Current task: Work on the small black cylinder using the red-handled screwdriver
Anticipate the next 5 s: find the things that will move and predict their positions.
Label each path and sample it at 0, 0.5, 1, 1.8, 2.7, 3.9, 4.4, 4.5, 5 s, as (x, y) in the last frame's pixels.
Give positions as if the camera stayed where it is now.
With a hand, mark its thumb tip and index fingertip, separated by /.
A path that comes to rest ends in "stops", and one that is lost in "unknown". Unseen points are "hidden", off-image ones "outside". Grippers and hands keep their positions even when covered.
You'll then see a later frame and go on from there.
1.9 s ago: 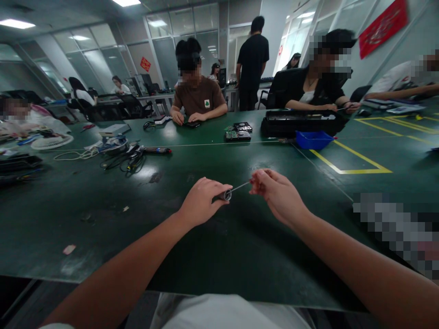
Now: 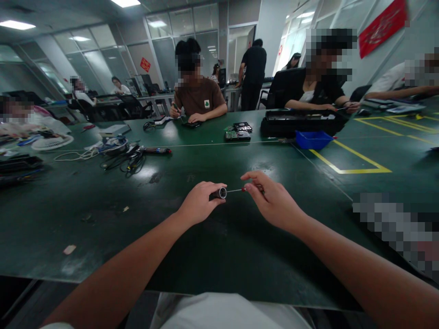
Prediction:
red-handled screwdriver: (245, 189) (246, 184) (251, 182) (246, 187) (247, 189) (248, 186) (251, 185) (251, 184) (252, 181)
right hand: (246, 185)/(241, 181) (249, 179)/(247, 180) (256, 171)/(252, 179) (246, 181)/(246, 187) (249, 181)/(243, 177) (250, 177)/(251, 184) (251, 177)/(254, 183) (252, 177)/(254, 183) (253, 177)/(256, 177)

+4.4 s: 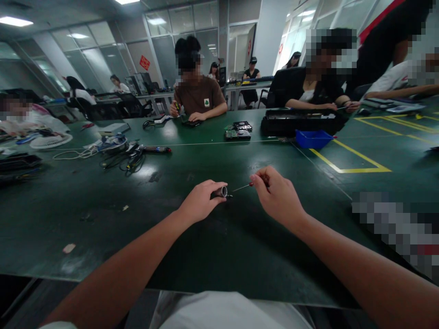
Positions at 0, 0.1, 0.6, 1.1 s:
small black cylinder with silver rim: (221, 192) (219, 190) (213, 188) (223, 202)
left hand: (224, 199)/(228, 186) (224, 196)/(227, 183) (224, 191)/(222, 183) (232, 208)/(231, 198)

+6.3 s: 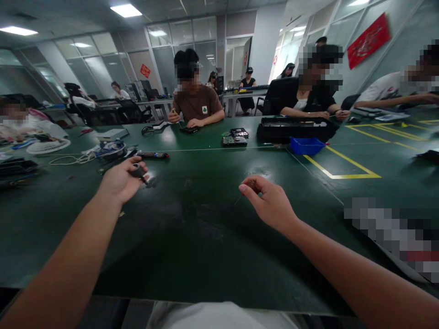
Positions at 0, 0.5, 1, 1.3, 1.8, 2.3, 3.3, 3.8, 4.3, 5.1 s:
small black cylinder with silver rim: (138, 173) (218, 193) (220, 197) (221, 197) (220, 199) (220, 199) (223, 199) (221, 198) stops
red-handled screwdriver: (245, 192) (251, 188) (245, 188) (244, 193) (246, 194) (246, 194) (253, 185) (247, 186) (243, 189) (244, 191)
left hand: (138, 169)/(140, 160) (220, 204)/(226, 186) (229, 205)/(230, 190) (228, 205)/(230, 192) (228, 206)/(230, 193) (227, 205)/(230, 192) (229, 206)/(234, 193) (228, 205)/(230, 190) (225, 202)/(227, 189) (225, 202)/(227, 190)
right hand: (241, 186)/(241, 188) (253, 178)/(251, 181) (249, 186)/(247, 182) (242, 190)/(253, 195) (247, 187)/(242, 188) (246, 188)/(239, 189) (258, 170)/(254, 180) (249, 178)/(248, 183) (246, 189)/(242, 186) (249, 185)/(242, 177)

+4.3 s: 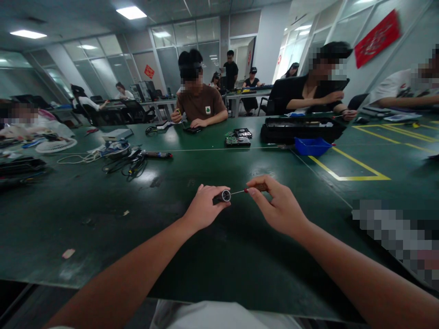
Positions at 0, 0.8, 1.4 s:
right hand: (250, 190)/(246, 187) (253, 186)/(245, 178) (258, 173)/(256, 183)

